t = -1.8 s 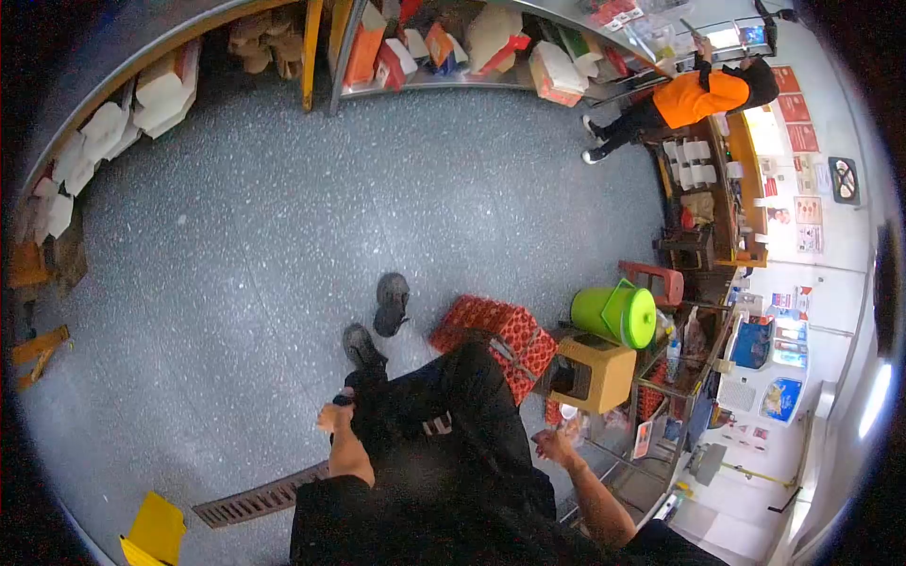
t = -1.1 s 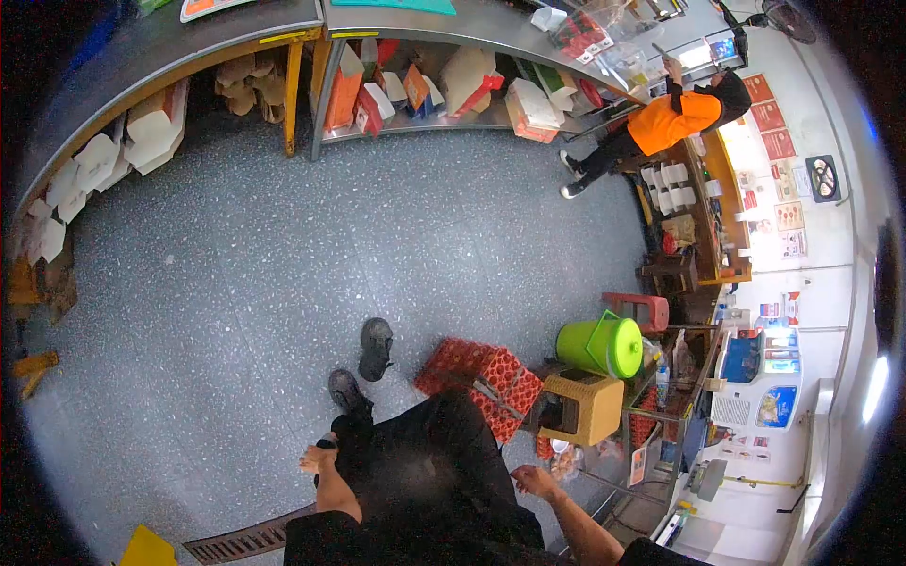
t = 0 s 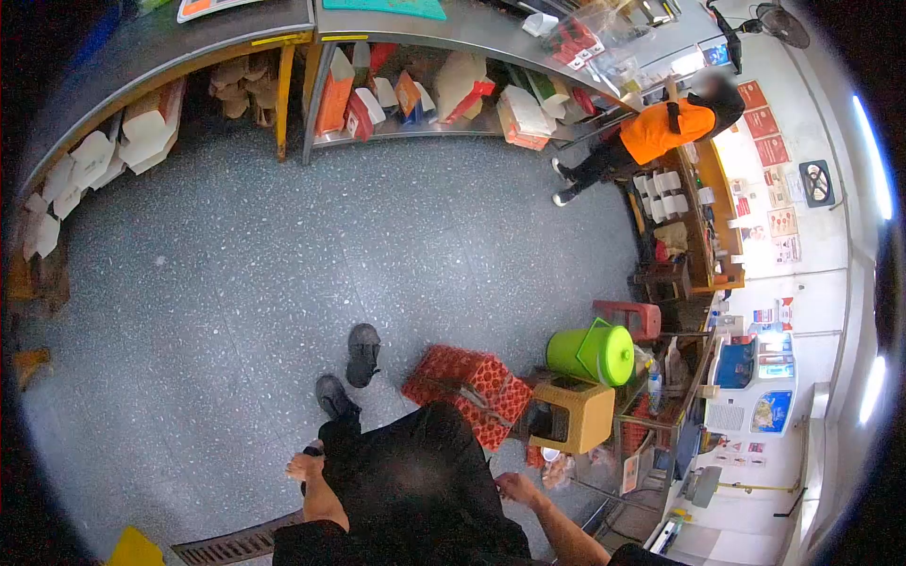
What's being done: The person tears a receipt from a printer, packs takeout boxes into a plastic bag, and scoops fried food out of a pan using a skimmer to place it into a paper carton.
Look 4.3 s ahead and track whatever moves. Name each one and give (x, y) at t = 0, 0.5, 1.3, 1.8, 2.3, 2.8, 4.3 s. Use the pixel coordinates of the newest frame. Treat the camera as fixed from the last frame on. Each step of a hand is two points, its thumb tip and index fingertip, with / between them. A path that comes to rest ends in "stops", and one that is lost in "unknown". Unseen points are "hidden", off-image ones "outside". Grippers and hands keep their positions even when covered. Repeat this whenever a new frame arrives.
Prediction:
left hand: (323, 458)/(302, 459) (319, 454)/(305, 458) (320, 452)/(302, 456) (319, 455)/(304, 463) (298, 450)/(300, 453) (305, 396)/(298, 402) outside
right hand: (497, 480)/(494, 484) (499, 483)/(496, 487) (493, 489)/(490, 493) (494, 481)/(492, 482) (499, 462)/(496, 467) (478, 446)/(473, 449) (539, 235)/(537, 241)

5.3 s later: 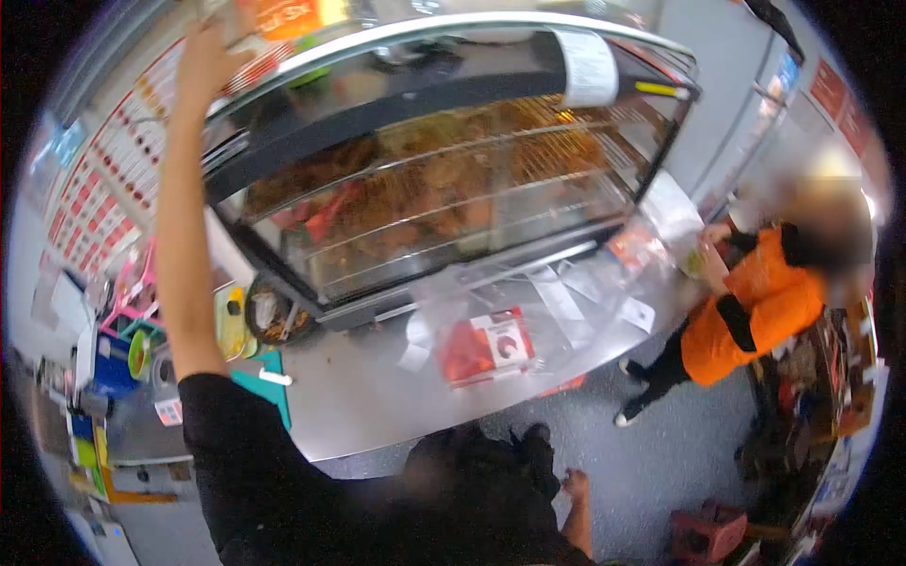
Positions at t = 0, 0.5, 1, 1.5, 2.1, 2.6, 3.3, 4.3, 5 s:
white and orange paper carton: (276, 20) (262, 109) (579, 371) (574, 378) (602, 333) (593, 304) (588, 315) (607, 303) (602, 300)
left hand: (252, 44)/(237, 17) (209, 78)/(126, 82) (585, 331)/(581, 308) (573, 358)/(582, 338) (593, 314)/(586, 324) (590, 293)/(577, 308) (586, 312)/(576, 318) (596, 300)/(595, 312) (599, 299)/(603, 314)
right hand: (566, 471)/(565, 474) (636, 376)/(633, 379) (616, 338)/(626, 322) (632, 370)/(630, 356) (693, 251)/(690, 246) (689, 133)/(685, 132) (572, 150)/(573, 156) (628, 146)/(626, 147) (674, 255)/(670, 250)

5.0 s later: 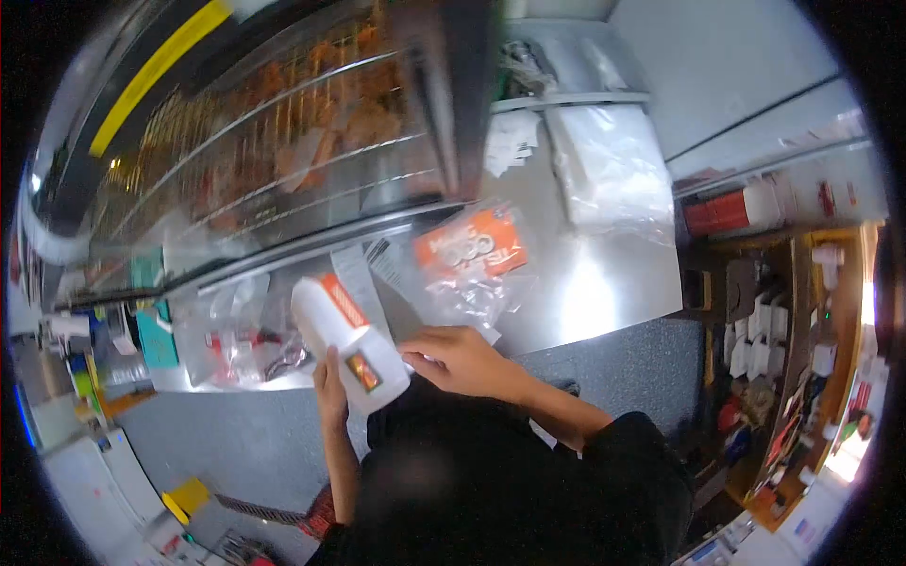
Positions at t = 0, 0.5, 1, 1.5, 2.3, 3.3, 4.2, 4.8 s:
white and orange paper carton: (350, 342) (374, 337) (375, 329) (364, 346) (460, 468) (484, 481) outside outside
green and orange sauce packet: (364, 372) (383, 366) (384, 359) (382, 374) (485, 485) (509, 476) outside outside
left hand: (329, 350)/(347, 360) (356, 342)/(367, 348) (355, 335)/(369, 343) (353, 363)/(359, 362) (437, 474)/(437, 466) (513, 478)/(498, 472) outside outside
right hand: (414, 362)/(409, 351) (502, 59)/(513, 38) (478, 94)/(481, 91) (573, 168)/(568, 164) (462, 457)/(442, 439) (559, 441)/(547, 427) (440, 537)/(442, 532) (373, 507)/(377, 506)

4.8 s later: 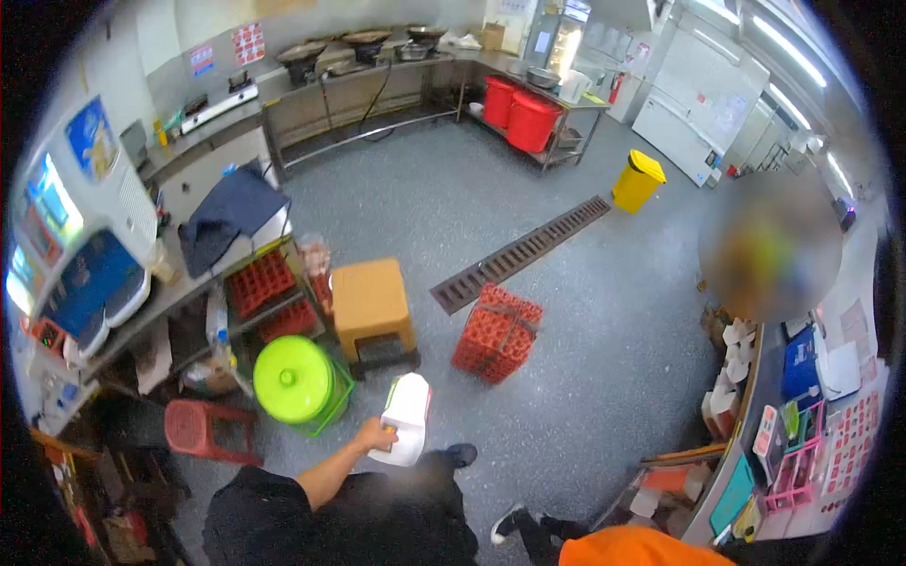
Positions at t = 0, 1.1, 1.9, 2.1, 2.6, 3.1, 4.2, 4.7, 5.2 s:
white and orange paper carton: (403, 419) (633, 214) (585, 151) (556, 137) (509, 102) (462, 79) (410, 69) (426, 60) (418, 40)
green and orange sauce packet: (386, 437) (637, 231) (592, 161) (564, 145) (517, 107) (472, 85) (416, 68) (430, 60) (424, 40)
left hand: (397, 439)/(395, 429) (636, 218)/(633, 225) (583, 147)/(581, 156) (554, 136)/(556, 141) (508, 98)/(509, 106) (463, 76)/(463, 83) (412, 67)/(413, 73) (427, 59)/(429, 64) (421, 40)/(422, 45)
right hand: (477, 521)/(473, 527) (636, 397)/(633, 399) (651, 234)/(650, 239) (632, 174)/(631, 178) (574, 172)/(573, 177) (532, 145)/(534, 145) (438, 46)/(437, 49) (428, 42)/(428, 43) (435, 38)/(435, 40)

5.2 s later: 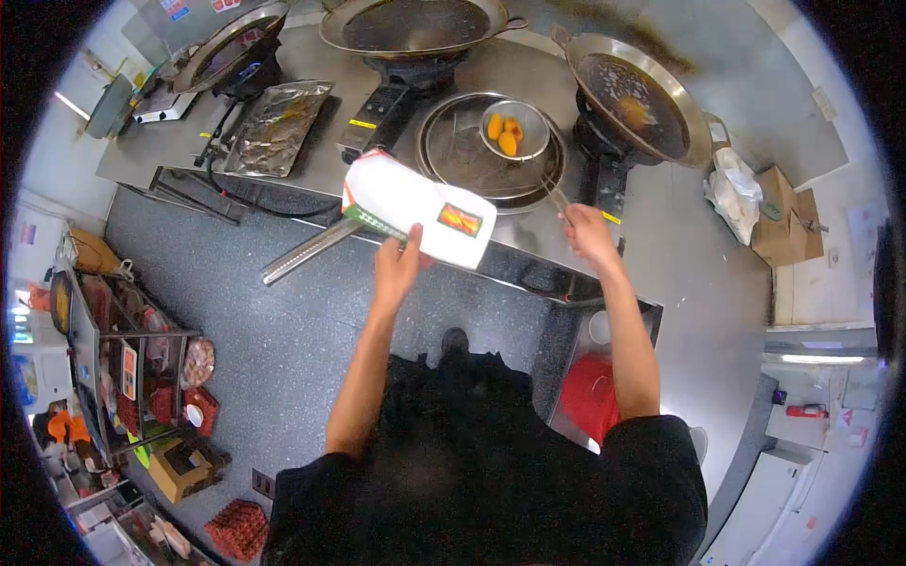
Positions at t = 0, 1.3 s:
white and orange paper carton: (419, 211) (386, 325)
green and orange sauce packet: (460, 219) (440, 322)
small wire mesh skimmer: (515, 132) (475, 155)
portion of golden fried nuggets: (505, 133) (425, 329)
left hand: (417, 226)/(423, 244) (384, 345)/(388, 334)
right hand: (570, 208)/(561, 217) (563, 230)/(537, 232)

